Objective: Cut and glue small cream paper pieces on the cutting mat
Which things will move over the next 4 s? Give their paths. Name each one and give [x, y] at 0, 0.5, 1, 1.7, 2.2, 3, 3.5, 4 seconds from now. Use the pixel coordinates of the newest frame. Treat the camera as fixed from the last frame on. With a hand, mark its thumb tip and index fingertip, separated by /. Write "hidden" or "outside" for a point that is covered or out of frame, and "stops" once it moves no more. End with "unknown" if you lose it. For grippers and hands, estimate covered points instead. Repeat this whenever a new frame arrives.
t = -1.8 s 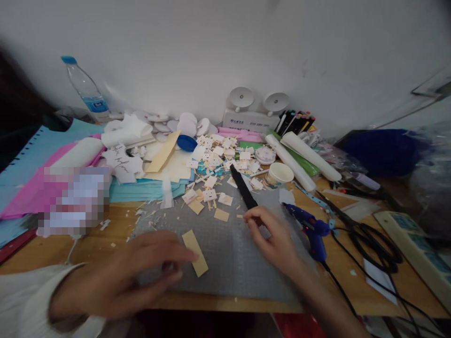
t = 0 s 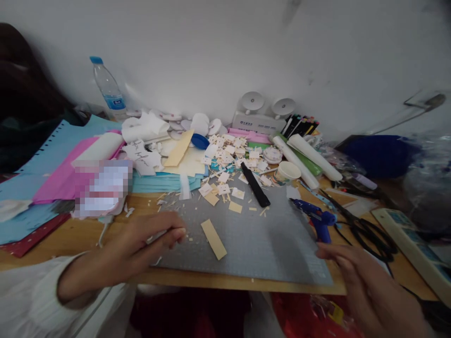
black utility knife: [255, 186] [255, 186] [254, 181] [269, 176] [257, 188] [279, 195] [315, 208] [287, 221]
long cream paper strip: [214, 239] [219, 242] [238, 231] [231, 226] [234, 218] stops
left hand: [179, 234]/[179, 246] [219, 243]/[225, 241] [233, 234]/[234, 233] [227, 256]/[240, 245] [233, 178]/[229, 167] [207, 198]/[218, 188] [244, 217]/[246, 223] [196, 210]/[198, 209]
right hand: [332, 263]/[316, 252] [294, 230]/[285, 220] [256, 195]/[255, 188] [271, 187]/[266, 179] [263, 190]/[258, 198] [281, 198]/[276, 206] [320, 219]/[309, 221] [289, 233]/[284, 224]

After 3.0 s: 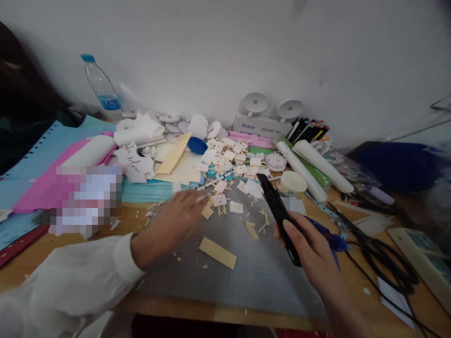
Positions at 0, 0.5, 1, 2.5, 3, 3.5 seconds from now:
black utility knife: [280, 216] [323, 238] [287, 245] [274, 257] hidden hidden
long cream paper strip: [217, 253] [217, 253] [217, 253] [212, 236] stops
left hand: [198, 213]/[212, 201] [239, 237]/[242, 244] [185, 227]/[189, 224] [198, 278]/[210, 255] [204, 280]/[212, 250] [205, 287]/[211, 251]
right hand: [282, 221]/[276, 229] [329, 253]/[315, 252] [290, 263]/[285, 248] [280, 283]/[271, 247] unknown

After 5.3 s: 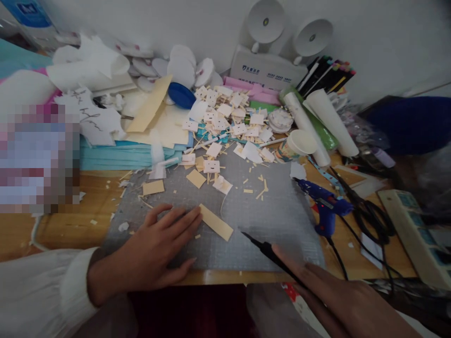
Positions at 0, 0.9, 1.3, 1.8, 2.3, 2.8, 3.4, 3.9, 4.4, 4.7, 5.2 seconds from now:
black utility knife: hidden [234, 197] [298, 196] [244, 231] [232, 223] [232, 222] [233, 223] [239, 231] [260, 255] [284, 275] [247, 212]
left hand: [191, 252]/[206, 221] [204, 248]/[211, 229] [198, 251]/[208, 228] [197, 246]/[206, 215] [200, 250]/[208, 213] [201, 252]/[207, 216] [196, 249]/[207, 217] [188, 251]/[205, 218] [190, 247]/[206, 214] [187, 246]/[208, 214] [191, 247]/[205, 216]

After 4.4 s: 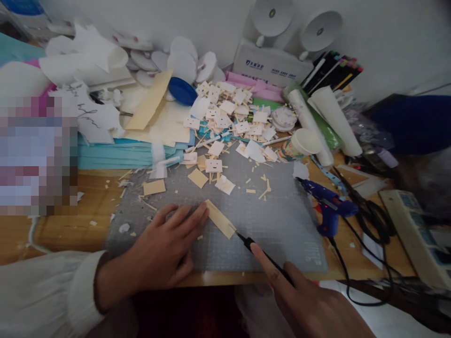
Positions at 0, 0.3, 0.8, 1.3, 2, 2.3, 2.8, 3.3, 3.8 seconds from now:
black utility knife: [264, 257] [288, 277] [250, 213] [241, 205] [261, 193] [252, 194] [241, 203] [252, 193] [263, 194]
thin cream paper sliver: hidden hidden hidden hidden [222, 215] [222, 215] [221, 216] [226, 197] [226, 197]
right hand: [297, 286]/[257, 246] [321, 297]/[286, 259] [243, 233]/[256, 198] [232, 223]/[245, 191] [242, 212]/[261, 182] [238, 215]/[252, 183] [237, 219]/[247, 185] [242, 212]/[256, 183] [253, 212]/[263, 181]

